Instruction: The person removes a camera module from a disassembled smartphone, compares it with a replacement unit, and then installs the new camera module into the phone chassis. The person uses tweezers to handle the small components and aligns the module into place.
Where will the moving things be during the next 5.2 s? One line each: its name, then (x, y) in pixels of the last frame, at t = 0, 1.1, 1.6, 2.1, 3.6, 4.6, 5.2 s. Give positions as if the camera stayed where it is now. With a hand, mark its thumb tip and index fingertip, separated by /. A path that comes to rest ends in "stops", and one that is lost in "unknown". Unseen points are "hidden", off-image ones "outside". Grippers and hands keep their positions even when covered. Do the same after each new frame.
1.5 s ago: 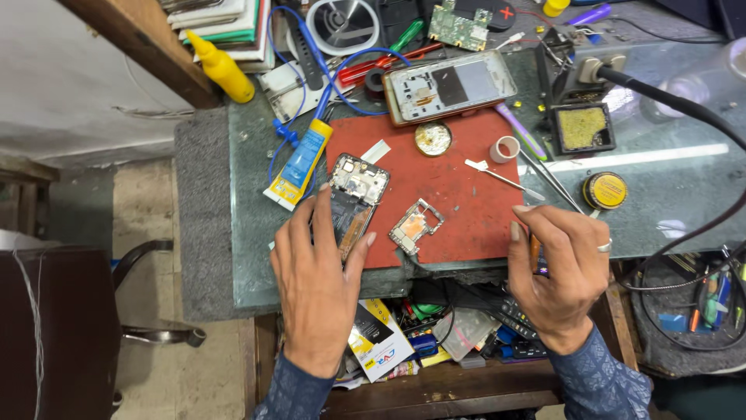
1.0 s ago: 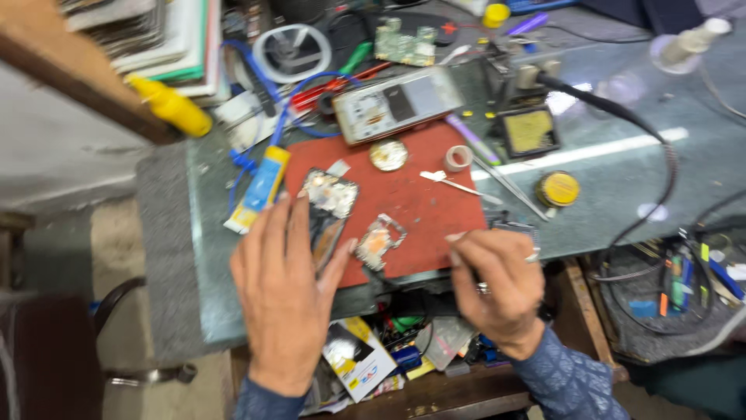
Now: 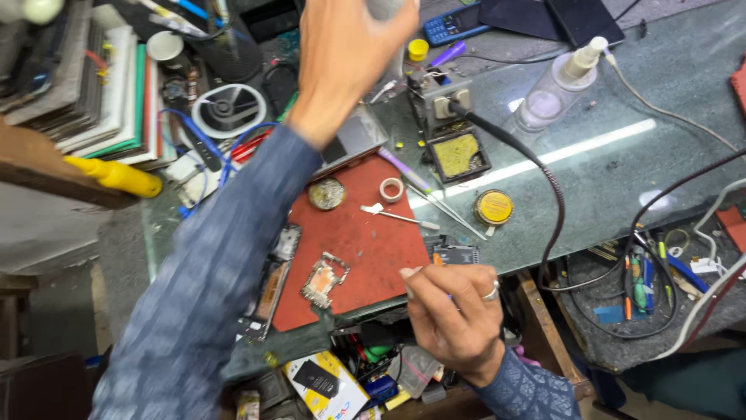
white Crown pouch: (385, 35) (365, 409) outside (349, 417) (384, 226) (288, 201) (283, 245)
glossy black phone back panel: hidden outside hidden hidden outside (586, 215) (574, 210)
left hand: (447, 10)/outside outside outside outside outside (273, 344)/(269, 175) unknown
right hand: (446, 296)/(442, 283) outside outside outside outside outside/(745, 190) outside/(739, 187)

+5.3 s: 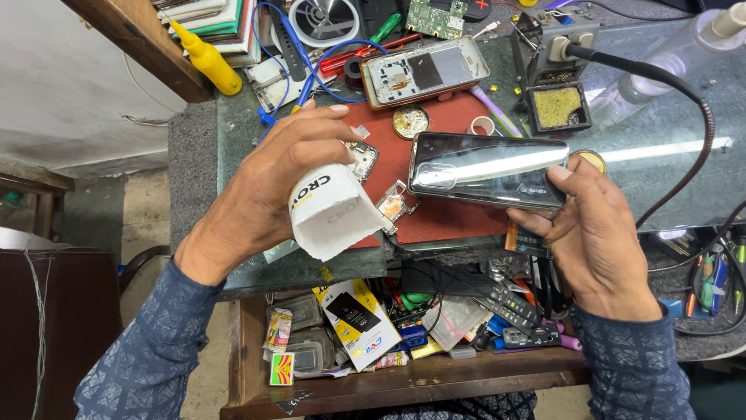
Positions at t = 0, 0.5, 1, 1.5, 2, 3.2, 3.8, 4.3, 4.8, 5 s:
white Crown pouch: (322, 191) (318, 184) (308, 172) stops
glossy black phone back panel: (490, 169) (488, 190) (452, 177) (383, 216) (354, 219) (329, 229) (331, 221) (331, 224) (327, 229) (323, 229)
clear patterned phone case: (490, 171) (488, 193) (452, 181) (382, 219) (353, 222) (328, 232) (331, 223) (330, 227) (326, 232) (322, 231)
left hand: (350, 211)/(348, 158) (354, 241)/(348, 134) (359, 206)/(335, 153) (313, 212)/(356, 185) (292, 213)/(336, 185) (266, 220)/(310, 190) (273, 214)/(310, 187) (270, 218)/(308, 190) (266, 224)/(305, 196) (264, 223)/(303, 194)
right hand: (560, 169)/(553, 168) (562, 195)/(559, 190) (513, 210)/(500, 182) (420, 261)/(453, 202) (370, 277)/(391, 204) (340, 278)/(375, 202) (342, 261)/(375, 199) (343, 261)/(377, 204) (340, 258)/(374, 209) (332, 254)/(367, 208)

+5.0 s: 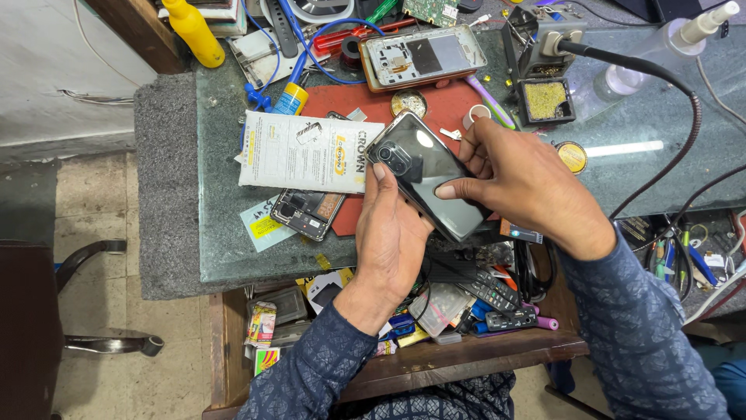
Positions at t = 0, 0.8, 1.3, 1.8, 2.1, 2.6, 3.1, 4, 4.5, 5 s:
glossy black phone back panel: (429, 174) (425, 182) (425, 185) (425, 181) (429, 179) (453, 148) (481, 136) hidden hidden hidden
clear patterned phone case: (428, 176) (424, 185) (425, 187) (425, 183) (412, 185) (408, 182) (420, 174) (466, 138) (506, 146) (523, 158)
left hand: (377, 166)/(401, 143) (373, 169)/(396, 143) (369, 172)/(394, 148) (361, 170)/(391, 149) (357, 174)/(386, 151) (349, 173)/(375, 151) (361, 162)/(387, 139) (420, 132)/(408, 98) (466, 137)/(445, 107) (479, 163)/(459, 132)
right hand: (438, 197)/(471, 154) (442, 206)/(486, 188) (435, 239)/(470, 177) (446, 242)/(456, 178) (470, 215)/(470, 175) (481, 180)/(477, 162) (511, 157)/(510, 137) (524, 162)/(514, 121) (567, 155)/(559, 128) (590, 148)/(578, 129)

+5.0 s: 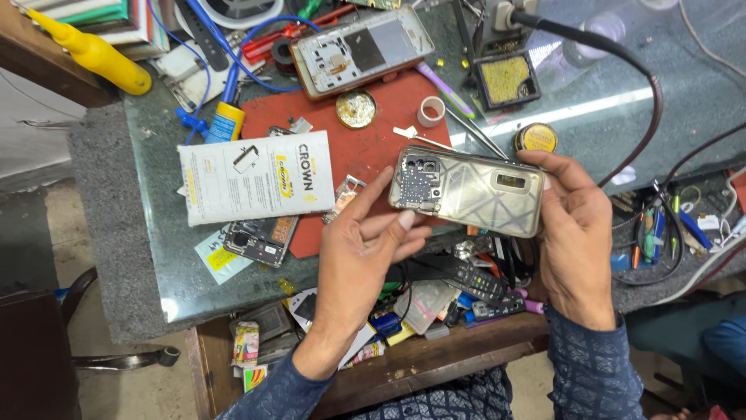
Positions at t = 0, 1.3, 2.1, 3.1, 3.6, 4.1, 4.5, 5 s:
clear patterned phone case: (467, 191) (463, 164) (449, 175) stops
camera module with round lens: hidden hidden hidden hidden (389, 147) (382, 147) (346, 161) (312, 221)
left hand: (407, 217)/(389, 172) (236, 47)/(244, 47) (297, 106)/(297, 96) (310, 176)/(294, 151) (308, 178)/(287, 131) (302, 182)/(290, 170) (302, 197)/(294, 158) (278, 230)/(290, 191)
right hand: (539, 180)/(525, 156) (497, 86)/(490, 72) (435, 147)/(432, 135) (406, 157)/(388, 140) (396, 156)/(398, 138) (388, 162)/(391, 144) (359, 174)/(350, 152) (324, 227)/(314, 209)

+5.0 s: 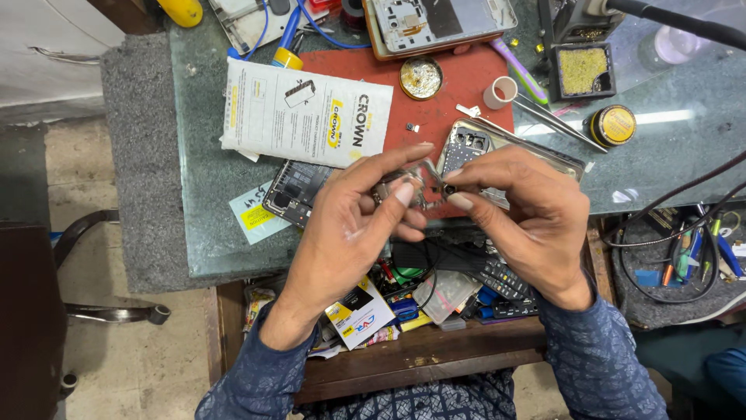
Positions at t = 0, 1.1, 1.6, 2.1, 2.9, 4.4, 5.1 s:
phone motherboard with copper patch: (408, 188) (399, 202) (407, 201) (409, 204) (373, 203) (380, 215) (392, 204)
camera module with round lens: (449, 189) (419, 213) (429, 213) (430, 215) (403, 213) (402, 229) (413, 213)
left hand: (411, 194)/(423, 153) (400, 209)/(402, 183) (411, 209)/(413, 182) (419, 216)/(418, 184) (391, 217)/(381, 185) (390, 228)/(384, 196) (395, 215)/(394, 185)
right hand: (459, 198)/(458, 176) (429, 224)/(426, 203) (438, 223)/(437, 203) (438, 225)/(436, 205) (520, 249)/(559, 199) (481, 213)/(504, 169) (427, 214)/(421, 181)

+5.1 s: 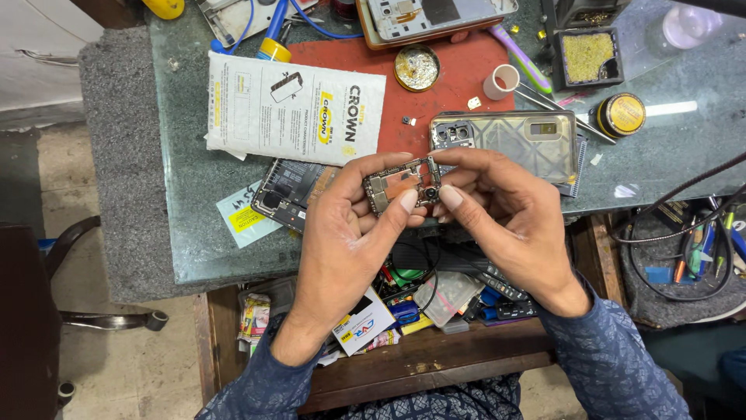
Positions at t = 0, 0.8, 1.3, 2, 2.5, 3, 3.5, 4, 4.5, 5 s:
phone motherboard with copper patch: (402, 187) (379, 162) (377, 146) (470, 144) (533, 133) (531, 135) (532, 132) (529, 132) (531, 134) (540, 137)
camera module with round lens: (430, 194) (406, 166) (405, 149) (491, 138) (556, 129) (554, 129) (552, 124) (551, 125) (553, 126) hidden
tiny black camera module: hidden hidden hidden (521, 143) (562, 151) (559, 151) (558, 141) (557, 140) (565, 148) (563, 148)
left hand: (408, 196)/(406, 160) (378, 167)/(379, 151) (377, 149)/(377, 135) (465, 165)/(476, 149) (556, 155)/(548, 145) (553, 152)/(546, 146) (551, 151)/(544, 145) (550, 151)/(543, 145) (549, 155)/(543, 146) (557, 154)/(552, 149)
right hand: (448, 195)/(439, 156) (553, 116)/(557, 101) (517, 157)/(490, 137) (534, 152)/(539, 134) (572, 159)/(580, 138) (576, 157)/(581, 139) (575, 160)/(578, 130) (576, 154)/(579, 132) (574, 164)/(584, 138) (574, 162)/(584, 142)

